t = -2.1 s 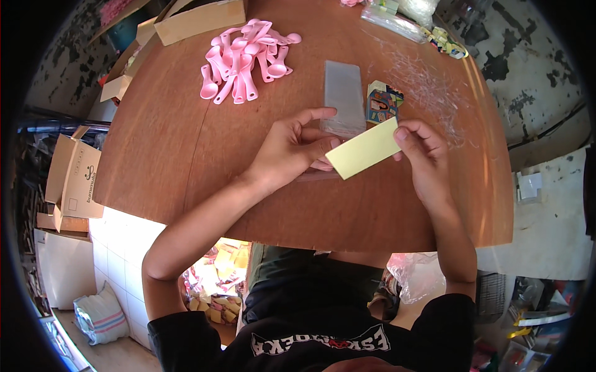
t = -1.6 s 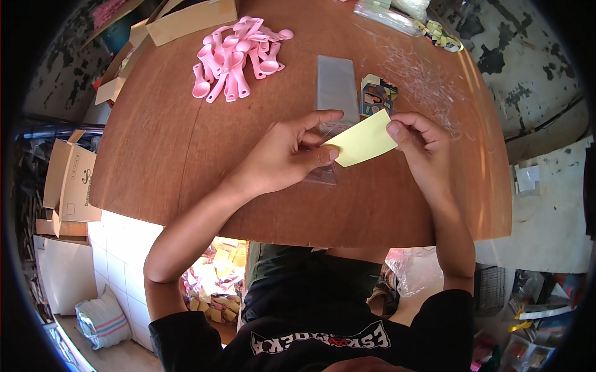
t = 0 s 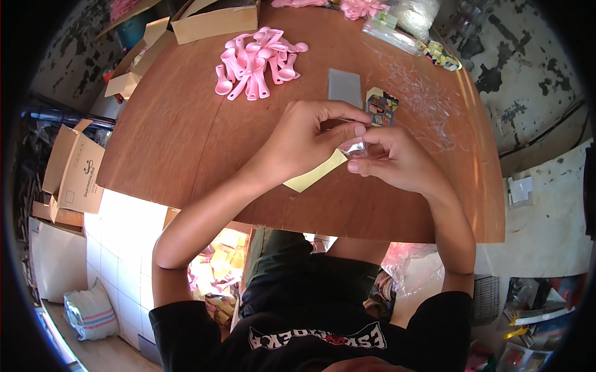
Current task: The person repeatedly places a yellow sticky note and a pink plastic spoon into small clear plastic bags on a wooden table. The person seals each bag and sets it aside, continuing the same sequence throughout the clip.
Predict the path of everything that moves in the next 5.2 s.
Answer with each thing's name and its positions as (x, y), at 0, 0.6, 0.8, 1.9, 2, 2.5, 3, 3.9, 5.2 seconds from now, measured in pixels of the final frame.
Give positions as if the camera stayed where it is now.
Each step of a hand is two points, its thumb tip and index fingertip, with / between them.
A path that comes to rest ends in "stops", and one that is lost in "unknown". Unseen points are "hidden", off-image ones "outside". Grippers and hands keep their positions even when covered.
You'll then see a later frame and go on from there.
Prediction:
yellow paper card: (317, 171) (304, 145) (302, 148) (300, 133) (300, 133) (303, 132) (305, 132) (308, 143) (316, 146)
clear plastic bag: (335, 158) (311, 133) (308, 137) (303, 116) (302, 117) (310, 110) (314, 110) (320, 132) (327, 135)
pink plastic spoon: (289, 66) (289, 66) (289, 66) (289, 66) (289, 66) (288, 56) (382, 56) (383, 101) (345, 119)
left hand: (358, 131)/(365, 118) (318, 138)/(320, 109) (315, 137)/(317, 109) (312, 113)/(305, 94) (311, 116)/(306, 94) (314, 117)/(310, 92) (316, 120)/(313, 94) (319, 141)/(322, 102) (328, 149)/(327, 95)
right hand: (352, 167)/(342, 150) (480, 339)/(490, 281) (513, 365)/(504, 342) (352, 65)/(349, 62) (323, 61)/(319, 58) (300, 57)/(297, 51) (386, 75)/(380, 60) (406, 108)/(403, 96) (364, 108)/(358, 101)

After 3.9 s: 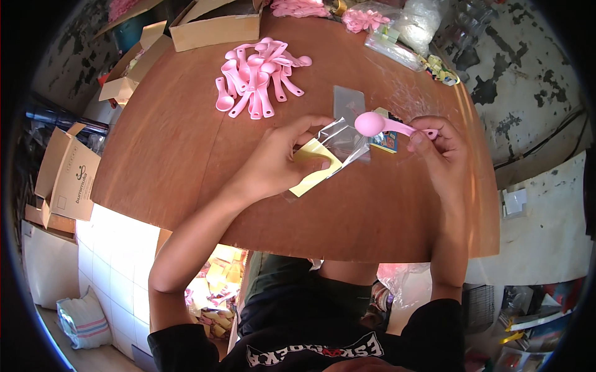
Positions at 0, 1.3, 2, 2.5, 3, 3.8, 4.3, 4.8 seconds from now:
yellow paper card: (315, 167) (326, 172) (353, 206) (344, 234) (352, 244) (354, 198) (373, 198) (353, 198)
clear plastic bag: (328, 156) (337, 161) (357, 190) (360, 211) (376, 221) (358, 187) (375, 188) (354, 191)
pink plastic spoon: (393, 126) (359, 148) hidden hidden hidden hidden (360, 166) hidden
left hand: (327, 166)/(330, 124) (337, 176)/(338, 120) (356, 167)/(361, 135) (353, 187)/(362, 167) (350, 203)/(358, 186) (349, 153)/(351, 138) (366, 183)/(365, 147) (347, 164)/(347, 151)
right hand: (415, 134)/(413, 121) (378, 138)/(372, 128) (383, 163)/(373, 147) (380, 176)/(386, 165) (428, 175)/(426, 175) (395, 159)/(391, 132) (384, 165)/(383, 157) (380, 173)/(374, 155)

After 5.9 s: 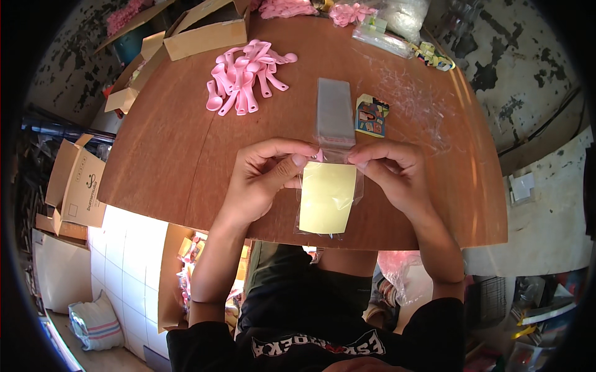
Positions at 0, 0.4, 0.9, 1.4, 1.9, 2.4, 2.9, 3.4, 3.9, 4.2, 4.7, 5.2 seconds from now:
yellow paper card: (327, 197) (326, 197) (327, 197) (322, 196) (297, 239) hidden hidden hidden hidden hidden hidden hidden
clear plastic bag: (329, 192) (328, 192) (329, 191) (323, 191) (301, 235) hidden hidden hidden hidden hidden hidden hidden
pink plastic spoon: (319, 157) (318, 159) (319, 159) (315, 158) (294, 212) hidden hidden hidden hidden hidden hidden hidden
clear plastic bag: hidden hidden hidden hidden hidden (334, 109) (335, 112) (328, 118) (323, 133) (312, 163) (300, 156) (298, 156)
left hand: (299, 157)/(312, 148) (295, 159)/(311, 154) (296, 160)/(312, 159) (312, 170)/(312, 157) (285, 243)/(289, 212) (236, 296)/(235, 273) (295, 175)/(311, 160) (302, 140)/(319, 122) (317, 144)/(330, 129) (314, 173)/(315, 168) outside outside
right hand: (360, 162)/(351, 157) (361, 163)/(349, 161) (364, 163)/(350, 160) (343, 179)/(345, 160) (342, 205)/(338, 177) (338, 148)/(337, 132) (337, 155)/(340, 129) (340, 148)/(342, 123) (342, 163)/(336, 150) (343, 169)/(338, 165) (350, 158)/(344, 153) (352, 158)/(345, 154)

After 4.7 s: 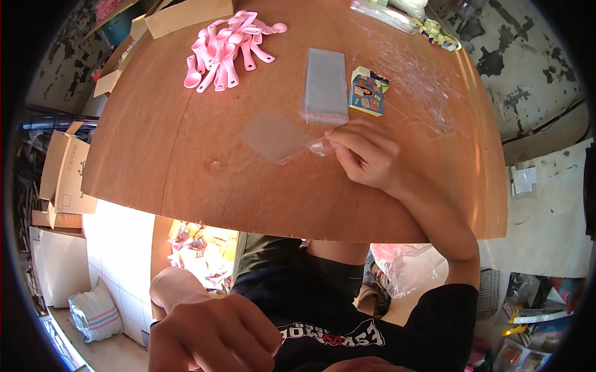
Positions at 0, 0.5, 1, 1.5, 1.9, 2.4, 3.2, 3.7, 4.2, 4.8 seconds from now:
clear plastic bag: (281, 137) (280, 137) (287, 200) (284, 159) (269, 158) (287, 163) (285, 184) (293, 183) (213, 171) (235, 170)
yellow paper card: hidden hidden hidden (366, 92) (382, 89) (314, 108) (286, 188) (249, 196) (218, 203) (235, 203)
pink plastic spoon: hidden hidden hidden hidden hidden hidden hidden hidden (227, 70) (284, 43)
left hand: outside outside (288, 204)/(284, 183) (277, 152)/(278, 138) (267, 141)/(270, 134) (277, 153)/(284, 146) (299, 182)/(299, 152) (302, 195)/(294, 149) (234, 184)/(214, 152) (253, 181)/(236, 140)
right hand: (341, 139)/(334, 134) (344, 140)/(335, 135) (322, 195)/(311, 183) (374, 115)/(375, 105) (415, 99)/(416, 93) (373, 98)/(372, 91) (313, 193)/(304, 175) (306, 197)/(293, 177) (250, 95)/(242, 80) (321, 34)/(318, 30)

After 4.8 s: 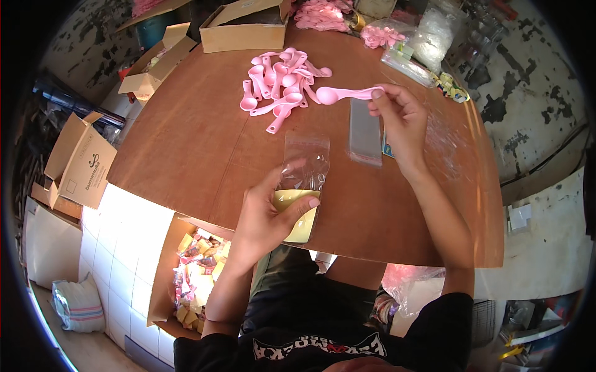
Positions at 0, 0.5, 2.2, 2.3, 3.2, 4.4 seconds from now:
clear plastic bag: (302, 188) (346, 205) (371, 204) (369, 210) (370, 186) (356, 179)
yellow paper card: (296, 216) (339, 221) (352, 226) (355, 229) (356, 208) (351, 194)
pink plastic spoon: (348, 94) (405, 155) hidden hidden (366, 192) (362, 165)
left hand: (316, 199)/(304, 165) (358, 215)/(353, 178) (361, 187)/(368, 173) (358, 198)/(366, 178) (351, 179)/(361, 155) (364, 173)/(356, 139)
right hand: (377, 93)/(374, 88) (441, 140)/(430, 132) (387, 183)/(391, 171) (385, 184)/(390, 174) (457, 146)/(457, 140) (382, 152)/(373, 144)

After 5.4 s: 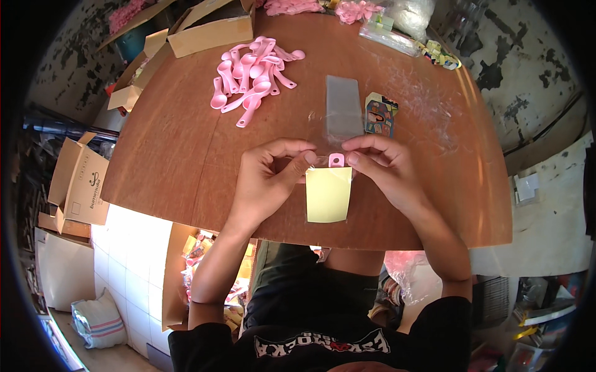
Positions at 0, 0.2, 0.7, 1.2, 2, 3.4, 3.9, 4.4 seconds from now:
clear plastic bag: (328, 183) (329, 186) (329, 191) (327, 193) (315, 200) hidden hidden hidden
yellow paper card: (328, 194) (328, 195) (325, 197) (325, 199) (315, 206) hidden hidden hidden
pink plastic spoon: (336, 162) (336, 161) (333, 164) (333, 167) (325, 173) hidden hidden hidden
clear plastic bag: hidden hidden hidden hidden hidden (342, 117) (301, 161) (291, 164)
left hand: (311, 156)/(315, 149) (308, 157)/(313, 147) (303, 165)/(310, 156) (296, 166)/(309, 162) (310, 205)/(307, 175) (315, 151)/(318, 130) (296, 166)/(298, 155) (281, 151)/(278, 129)
right hand: (351, 156)/(345, 147) (351, 159)/(346, 150) (354, 165)/(347, 160) (358, 169)/(347, 165) (344, 195)/(337, 173) (354, 155)/(352, 131) (381, 130)/(381, 115) (401, 113)/(403, 105)

